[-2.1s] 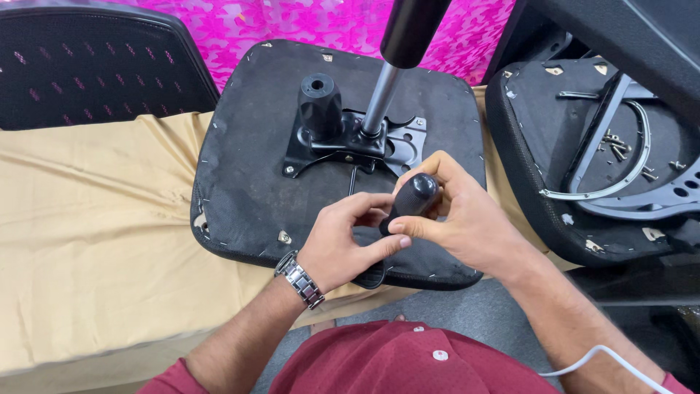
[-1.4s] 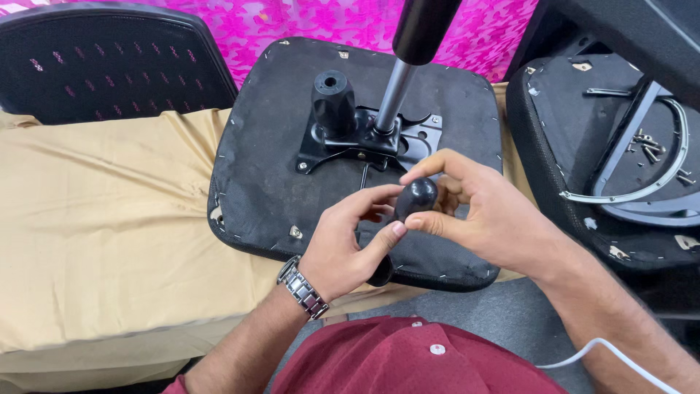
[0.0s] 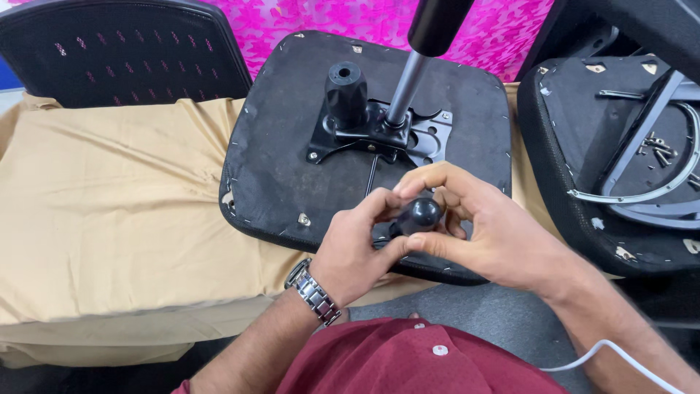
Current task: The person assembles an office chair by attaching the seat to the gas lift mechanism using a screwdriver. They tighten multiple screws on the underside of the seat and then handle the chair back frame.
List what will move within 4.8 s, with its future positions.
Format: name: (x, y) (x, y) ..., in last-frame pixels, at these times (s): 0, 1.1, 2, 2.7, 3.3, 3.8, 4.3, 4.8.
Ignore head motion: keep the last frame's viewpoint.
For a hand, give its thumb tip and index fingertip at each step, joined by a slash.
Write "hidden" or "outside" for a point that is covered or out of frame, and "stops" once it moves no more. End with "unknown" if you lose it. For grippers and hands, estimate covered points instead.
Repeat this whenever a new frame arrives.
black-handled screwdriver: (412, 221) (420, 204) (414, 207) (410, 208) (412, 204) (418, 213) (410, 210) (412, 210)
left hand: (417, 241)/(405, 202) (409, 238)/(407, 196) (406, 236)/(404, 203) (400, 239)/(400, 221) (406, 246)/(404, 208) (406, 238)/(407, 212) (393, 234)/(392, 213) (397, 235)/(400, 217)
right hand: (411, 246)/(405, 200) (400, 221)/(417, 182) (395, 237)/(410, 191) (405, 235)/(396, 198) (391, 227)/(415, 186) (387, 238)/(404, 202) (399, 243)/(411, 206) (398, 245)/(411, 199)

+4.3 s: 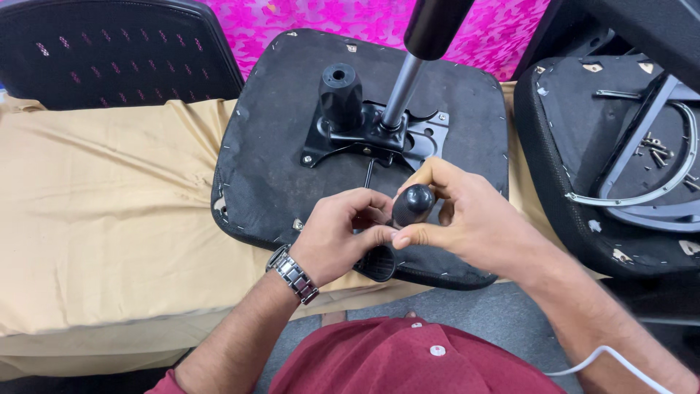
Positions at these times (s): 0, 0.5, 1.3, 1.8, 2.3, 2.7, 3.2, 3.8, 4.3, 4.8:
left hand: (393, 232)/(392, 211) (397, 234)/(400, 215) (398, 246)/(403, 217) (398, 232)/(401, 209) (396, 235)/(397, 230) (398, 232)/(395, 228) (401, 233)/(406, 220) (405, 241)/(406, 225) (403, 236)/(405, 221) (410, 243)/(405, 239)
right hand: (398, 242)/(411, 204) (397, 243)/(411, 197) (397, 232)/(409, 187) (394, 235)/(403, 186) (400, 234)/(391, 177) (389, 239)/(384, 192) (401, 232)/(388, 191) (386, 235)/(408, 196) (398, 235)/(407, 190) (409, 228)/(404, 191)

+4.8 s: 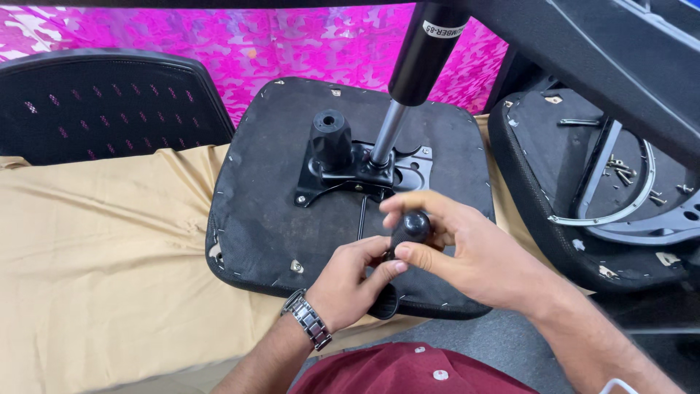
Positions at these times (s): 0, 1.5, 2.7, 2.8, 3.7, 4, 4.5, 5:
black-handled screwdriver: (408, 234) (426, 237) (419, 247) (424, 241) (415, 236) (423, 231) (418, 234) (412, 231)
left hand: (405, 267)/(400, 262) (415, 281)/(408, 244) (414, 280)/(406, 247) (416, 281)/(408, 243) (400, 264)/(398, 240) (414, 279)/(407, 238) (410, 260)/(410, 238) (408, 257)/(409, 244)
right hand: (406, 255)/(397, 220) (389, 254)/(415, 227) (397, 272)/(407, 244) (386, 255)/(419, 230) (382, 257)/(416, 229) (385, 242)/(416, 219) (386, 252)/(420, 224) (403, 265)/(399, 220)

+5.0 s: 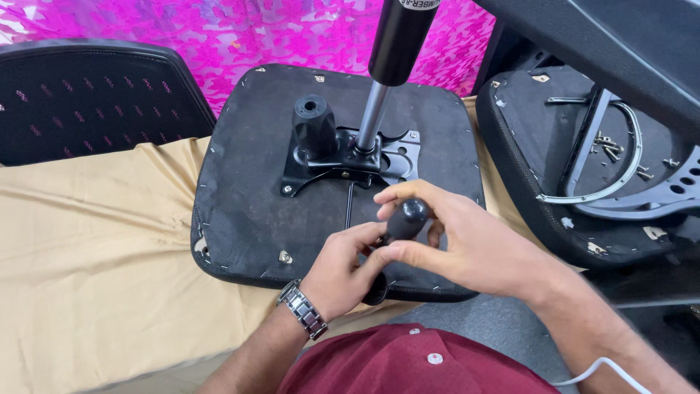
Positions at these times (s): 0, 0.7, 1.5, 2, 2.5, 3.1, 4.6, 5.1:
left hand: (401, 250)/(402, 236) (408, 252)/(408, 228) (410, 245)/(404, 217) (404, 245)/(406, 223) (406, 259)/(401, 224) (393, 243)/(396, 219) (397, 251)/(396, 229) (394, 257)/(394, 228)
right hand: (394, 258)/(390, 213) (400, 246)/(418, 215) (403, 251)/(406, 214) (414, 238)/(402, 202) (403, 248)/(413, 210) (411, 239)/(399, 197) (396, 255)/(397, 212) (394, 247)/(396, 210)

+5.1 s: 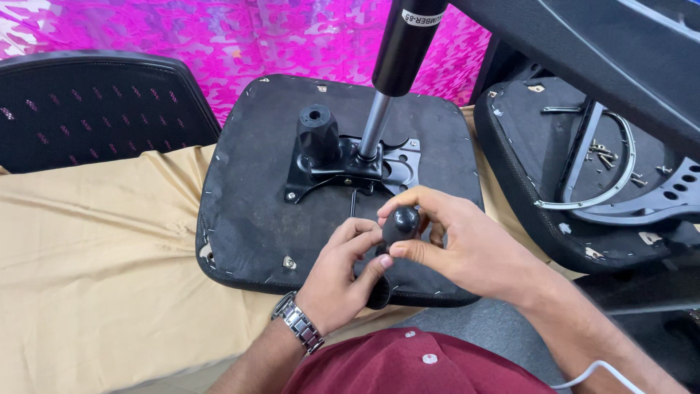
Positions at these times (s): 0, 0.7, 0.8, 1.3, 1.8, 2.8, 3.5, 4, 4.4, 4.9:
black-handled screwdriver: (397, 229) (412, 231) (413, 232) (408, 231) (415, 225) (425, 234) (413, 261) stops
left hand: (393, 266)/(393, 237) (399, 258)/(398, 237) (402, 260)/(398, 227) (401, 257)/(400, 229) (408, 269)/(398, 233) (393, 265)/(396, 238) (338, 259)/(336, 253) (338, 258)/(337, 253) (333, 262)/(335, 254) (332, 269)/(337, 257)
right hand: (394, 257)/(395, 220) (396, 260)/(395, 217) (406, 257)/(396, 225) (401, 257)/(403, 220) (405, 247)/(432, 220) (399, 249)/(403, 234) (394, 272)/(409, 259) (376, 270)/(403, 260) (388, 274)/(404, 260) (391, 267)/(409, 257)

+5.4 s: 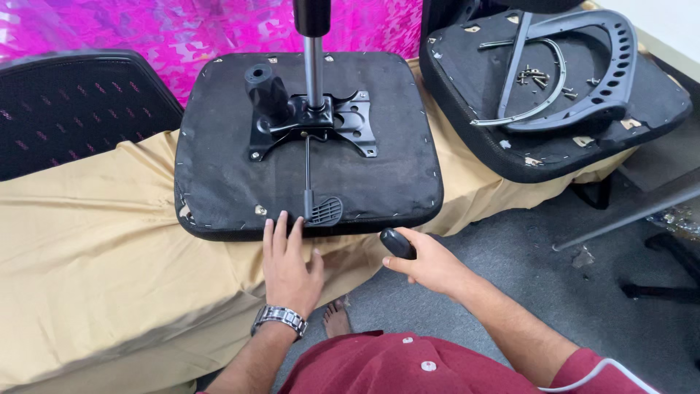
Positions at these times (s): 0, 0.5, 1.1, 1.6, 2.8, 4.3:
black-handled screwdriver: (405, 250) (451, 259) (451, 228) (448, 151) (346, 146) (578, 170)
black chair seat with gas lift and star base: (307, 143) (307, 143) (287, 156) (289, 141) (201, 159) (315, 125)
left hand: (315, 250)/(297, 217) (224, 219)/(198, 205) (198, 165)/(175, 194) (190, 167)/(181, 191) (85, 235)/(68, 274) (517, 144)/(514, 136)
right hand: (387, 263)/(387, 237) (439, 225)/(440, 219) (422, 184)/(431, 208) (421, 143)/(440, 159) (327, 145)/(343, 156) (543, 137)/(531, 147)

